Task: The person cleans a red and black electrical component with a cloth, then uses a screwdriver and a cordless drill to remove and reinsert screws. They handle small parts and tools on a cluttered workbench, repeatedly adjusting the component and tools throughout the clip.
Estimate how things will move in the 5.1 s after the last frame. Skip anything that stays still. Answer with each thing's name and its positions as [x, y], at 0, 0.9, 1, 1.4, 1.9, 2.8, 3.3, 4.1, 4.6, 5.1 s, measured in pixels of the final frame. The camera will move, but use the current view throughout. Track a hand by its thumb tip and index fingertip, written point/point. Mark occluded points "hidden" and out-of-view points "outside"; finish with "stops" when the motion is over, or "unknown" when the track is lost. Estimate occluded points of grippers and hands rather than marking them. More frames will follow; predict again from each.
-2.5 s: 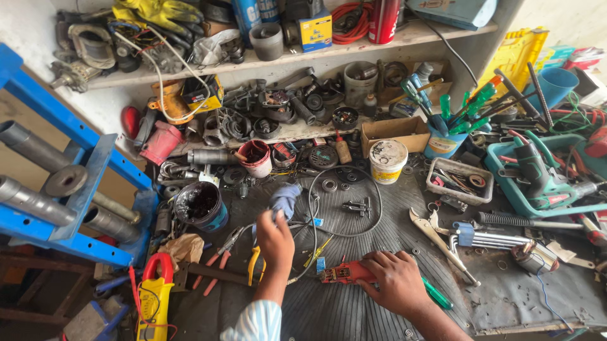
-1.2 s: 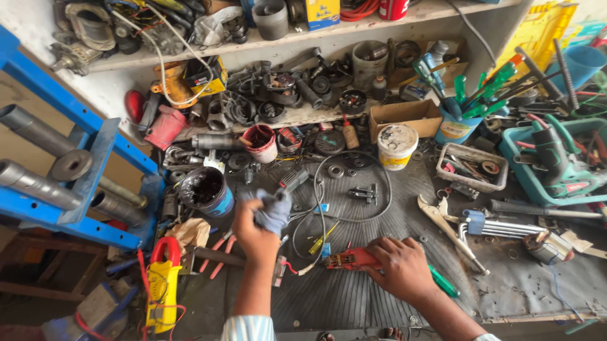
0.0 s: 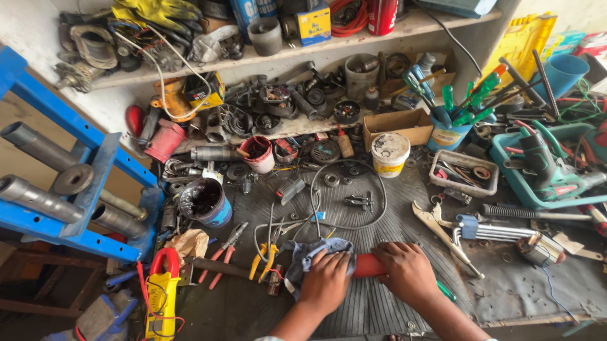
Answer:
blue cloth rag: [313, 258] [340, 247] [346, 248] [346, 247] [347, 244] [344, 252] [349, 253] [352, 244] [358, 237] [313, 241]
red angle grinder body: [366, 265] [383, 258] [395, 260] [397, 259] [379, 261] [377, 281] [378, 270] [371, 278] [362, 270] [362, 267]
left hand: [349, 268]/[350, 249] [397, 253]/[385, 231] [409, 276]/[389, 240] [410, 274]/[387, 234] [364, 283]/[351, 253] [364, 285]/[360, 262] [358, 284]/[354, 274] [384, 258]/[380, 251] [405, 273]/[393, 248] [294, 241]/[302, 230]
right hand: [380, 281]/[371, 247] [389, 270]/[398, 243] [395, 274]/[399, 238] [400, 274]/[397, 237] [392, 279]/[399, 243] [384, 300]/[395, 257] [384, 285]/[396, 260] [377, 284]/[395, 266] [385, 284]/[398, 262] [387, 283]/[401, 263]

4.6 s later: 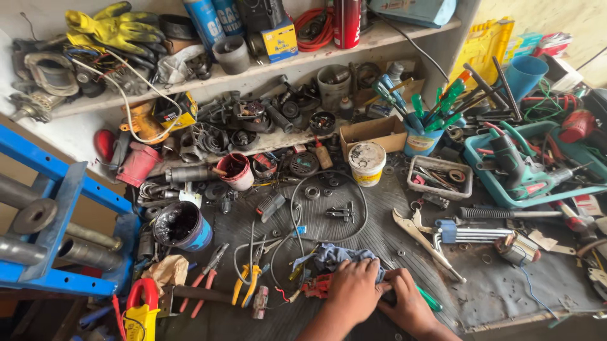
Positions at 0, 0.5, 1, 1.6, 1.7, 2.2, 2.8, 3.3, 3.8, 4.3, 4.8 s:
blue cloth rag: [337, 258] [286, 270] [203, 303] stops
red angle grinder body: [346, 287] [342, 286] [334, 284] [320, 281] stops
black grinder rear cover: [270, 207] [270, 207] [270, 207] [270, 207] [270, 207] [270, 207] [270, 207] [288, 235] [313, 243] [313, 245] [322, 247]
grey power cord: [365, 205] [365, 205] [365, 205] [294, 210] [292, 215] [228, 197] [217, 167] [333, 197] [362, 213] [344, 269] [352, 248]
left hand: [389, 285]/[376, 260] [276, 261]/[284, 250] [272, 229]/[264, 231] [311, 242]/[316, 245] [296, 278]/[295, 283] [117, 285]/[133, 273] [178, 275]/[178, 276] [271, 288]/[260, 264] [230, 285]/[233, 261] outside/[313, 323] [351, 337]/[348, 323]
right hand: [371, 298]/[381, 274] [373, 296]/[385, 274] [350, 290]/[362, 258] [336, 222]/[355, 192] [342, 203]/[360, 181] [331, 266]/[323, 252] [274, 191]/[276, 194] [354, 214]/[345, 228] [382, 239]/[359, 233] [345, 257]/[343, 238] [372, 253]/[363, 228]

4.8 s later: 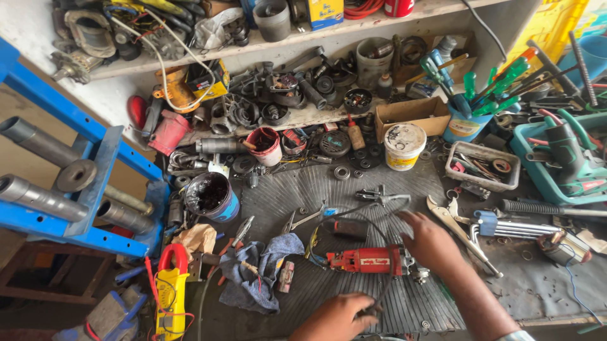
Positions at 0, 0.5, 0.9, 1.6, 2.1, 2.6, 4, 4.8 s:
red angle grinder body: [372, 260] [372, 260] [372, 260] [372, 260] [372, 260] [372, 260] [380, 249] [375, 299]
black grinder rear cover: [350, 228] [364, 250] [207, 283] [311, 288] [393, 292] [352, 285] [357, 239] [366, 262]
grey power cord: [379, 232] [318, 248] [267, 278] [325, 294] [315, 288] [314, 195] [254, 189] [330, 180]
left hand: [375, 320]/[372, 306] [252, 325]/[261, 311] [4, 309]/outside [195, 320]/[207, 301] [13, 304]/outside [372, 273]/[357, 261] [20, 202]/[87, 184] [384, 263]/[361, 226]
right hand: [402, 240]/[395, 213] [365, 238]/[360, 229] [398, 220]/[402, 218] [331, 287]/[327, 273] [395, 244]/[367, 239] [345, 230]/[328, 201] [374, 267]/[373, 227] [366, 313]/[364, 269]

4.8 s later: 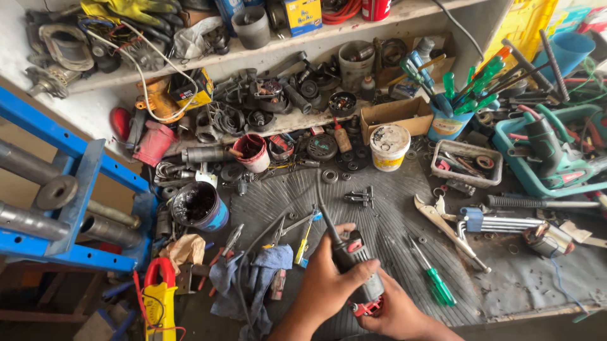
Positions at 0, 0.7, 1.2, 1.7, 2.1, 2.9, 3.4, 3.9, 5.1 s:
red angle grinder body: [368, 301] [370, 301] [362, 298] [362, 296] [362, 302] [368, 298] [387, 332] [384, 312] [380, 310]
black grinder rear cover: [356, 265] [360, 286] [356, 291] [359, 288] [354, 283] [360, 293] [400, 339] [422, 337] [384, 298]
grey power cord: [318, 185] [292, 198] [298, 216] [299, 222] [304, 214] [313, 214] [321, 240] [344, 235] [354, 220]
left hand: [372, 266]/[349, 230] [358, 311]/[351, 219] [324, 222]/[357, 216] [371, 311]/[370, 236] [365, 294]/[374, 251] [383, 316]/[375, 285] outside/[392, 291] [313, 226]/[307, 206] [366, 305]/[362, 294]
right hand: [360, 316]/[356, 272] [368, 326]/[353, 264] [364, 327]/[352, 273] [362, 325]/[349, 271] [349, 321]/[351, 299] [393, 328]/[382, 257] outside/[389, 334] [447, 336]/[406, 339] [407, 283]/[367, 290]

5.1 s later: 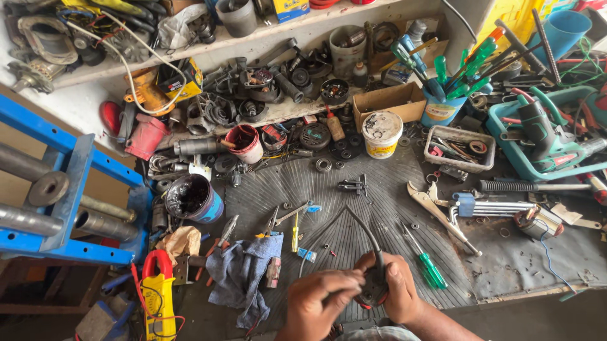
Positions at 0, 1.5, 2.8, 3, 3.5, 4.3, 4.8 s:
grey power cord: [344, 207] [336, 211] [344, 211] [345, 210] [359, 206] [359, 203] [355, 202]
green-handled screwdriver: [426, 261] [426, 261] [426, 261] [426, 261] [429, 262] [419, 249] [404, 242]
left hand: [356, 290]/[352, 279] [371, 292]/[363, 284] [377, 291]/[369, 283] [377, 290]/[368, 281] [371, 284]/[364, 272] [396, 290]/[373, 268] [396, 287]/[376, 269]
right hand: [396, 268]/[358, 276] [399, 276]/[360, 269] [404, 282]/[366, 270] [405, 280]/[364, 268] [427, 281]/[439, 263] [437, 254]/[447, 230] [417, 245]/[422, 222]

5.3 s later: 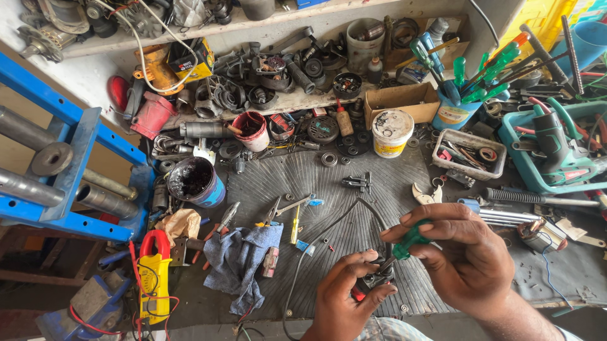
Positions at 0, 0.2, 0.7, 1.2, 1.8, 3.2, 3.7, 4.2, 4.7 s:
red angle grinder body: [364, 289] [364, 290] [363, 291] [363, 293] [365, 294] [374, 302] [365, 297] [364, 288] [366, 287]
black grinder rear cover: [377, 277] [376, 278] [371, 281] [372, 282] [374, 282] [387, 291] [374, 287] [376, 283] hidden
grey power cord: [358, 199] [359, 200] [358, 200] [357, 200] [359, 202] [373, 210] [363, 205] [367, 206] [294, 266]
green-handled screwdriver: [407, 246] [408, 248] [396, 278] [400, 253] [394, 267] [409, 276] [401, 272] [390, 261] [352, 261]
left hand: [394, 290]/[375, 269] [394, 291]/[375, 269] [391, 288]/[371, 263] [393, 291]/[372, 268] [396, 294]/[374, 272] [406, 309]/[387, 281] [394, 301]/[370, 270] [387, 334]/[352, 251] [361, 272]/[369, 269]
right hand: [418, 251]/[428, 229] [421, 256]/[432, 237] [409, 278]/[405, 282] [389, 267]/[411, 236] [402, 285]/[416, 268] [418, 301]/[433, 269] [393, 296]/[403, 267] [379, 274]/[376, 260] [341, 291]/[348, 265]

